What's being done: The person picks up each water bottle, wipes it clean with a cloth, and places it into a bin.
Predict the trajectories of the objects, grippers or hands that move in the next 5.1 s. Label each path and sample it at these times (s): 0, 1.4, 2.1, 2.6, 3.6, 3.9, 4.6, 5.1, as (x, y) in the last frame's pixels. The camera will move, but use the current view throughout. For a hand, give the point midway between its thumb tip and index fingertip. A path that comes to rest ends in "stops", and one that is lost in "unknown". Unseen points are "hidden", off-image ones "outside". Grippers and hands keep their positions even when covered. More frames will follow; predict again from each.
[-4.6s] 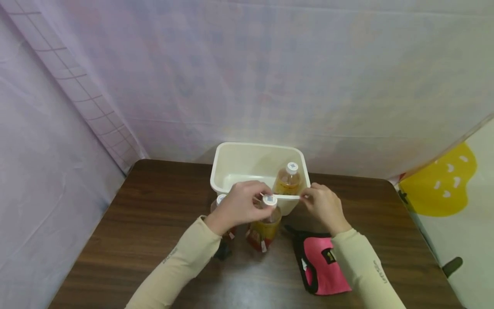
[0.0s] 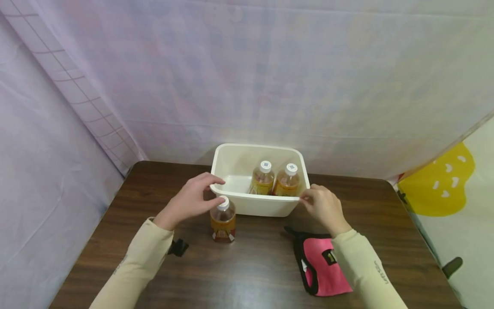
pink cloth with black trim: (323, 265) (323, 265) (323, 265) (323, 265) (321, 263) (321, 263) (320, 261) (315, 253)
left hand: (233, 191) (232, 202) (233, 202) unknown
right hand: (305, 199) (305, 199) (322, 221) (328, 256) (324, 260) (324, 259) (325, 257) (324, 252)

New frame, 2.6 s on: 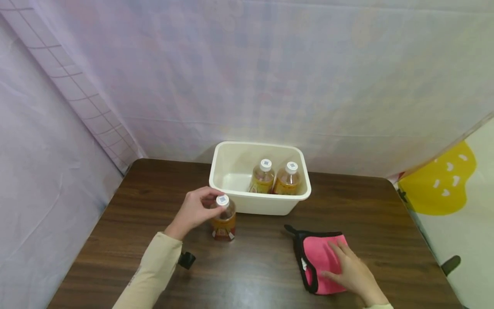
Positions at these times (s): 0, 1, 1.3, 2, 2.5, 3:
pink cloth with black trim: (323, 262) (321, 262) (321, 262) (320, 260) (315, 252) (290, 241)
right hand: (328, 255) (324, 259) (324, 258) (325, 256) (324, 250) (298, 239)

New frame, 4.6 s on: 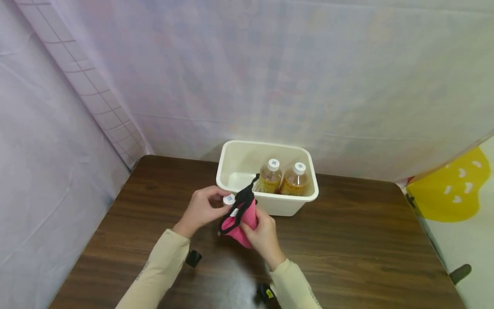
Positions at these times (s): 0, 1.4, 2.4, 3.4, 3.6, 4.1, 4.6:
pink cloth with black trim: (241, 218) (242, 225) (242, 227) (242, 228) (241, 223) (241, 222) (241, 232)

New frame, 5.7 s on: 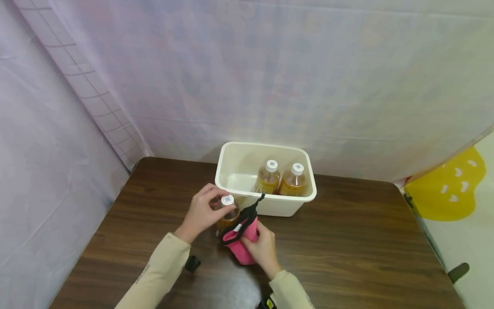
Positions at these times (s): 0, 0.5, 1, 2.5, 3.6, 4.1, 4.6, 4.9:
pink cloth with black trim: (242, 238) (246, 229) (242, 224) (240, 242) (238, 223) (239, 230) (239, 242) (239, 238)
right hand: (251, 229) (255, 223) (251, 217) (249, 234) (248, 218) (249, 225) (248, 234) (247, 229)

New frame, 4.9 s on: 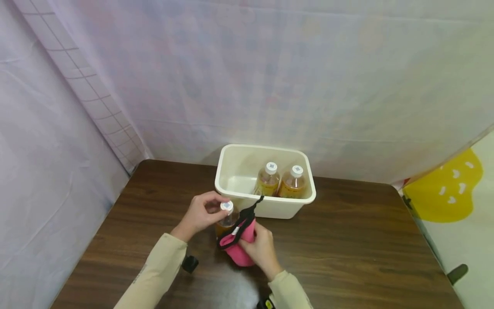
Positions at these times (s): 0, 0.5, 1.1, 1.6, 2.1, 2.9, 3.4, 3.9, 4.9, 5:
pink cloth with black trim: (239, 239) (236, 227) (239, 232) (238, 245) (239, 245) (245, 230) (241, 226) (239, 228) (240, 244) (241, 243)
right hand: (247, 231) (246, 221) (249, 228) (248, 237) (248, 236) (254, 223) (249, 221) (250, 225) (250, 237) (250, 235)

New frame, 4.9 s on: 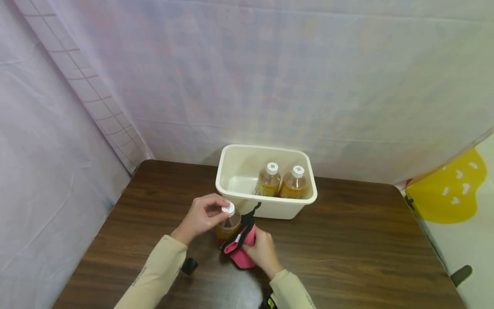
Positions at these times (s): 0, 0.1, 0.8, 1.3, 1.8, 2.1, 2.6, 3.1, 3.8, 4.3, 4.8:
pink cloth with black trim: (241, 245) (241, 243) (237, 226) (240, 232) (240, 246) (241, 246) (238, 227) (239, 229) (241, 245) (241, 243) (244, 227)
right hand: (251, 237) (251, 235) (248, 220) (251, 227) (251, 238) (250, 237) (247, 220) (251, 225) (249, 236) (251, 234) (253, 222)

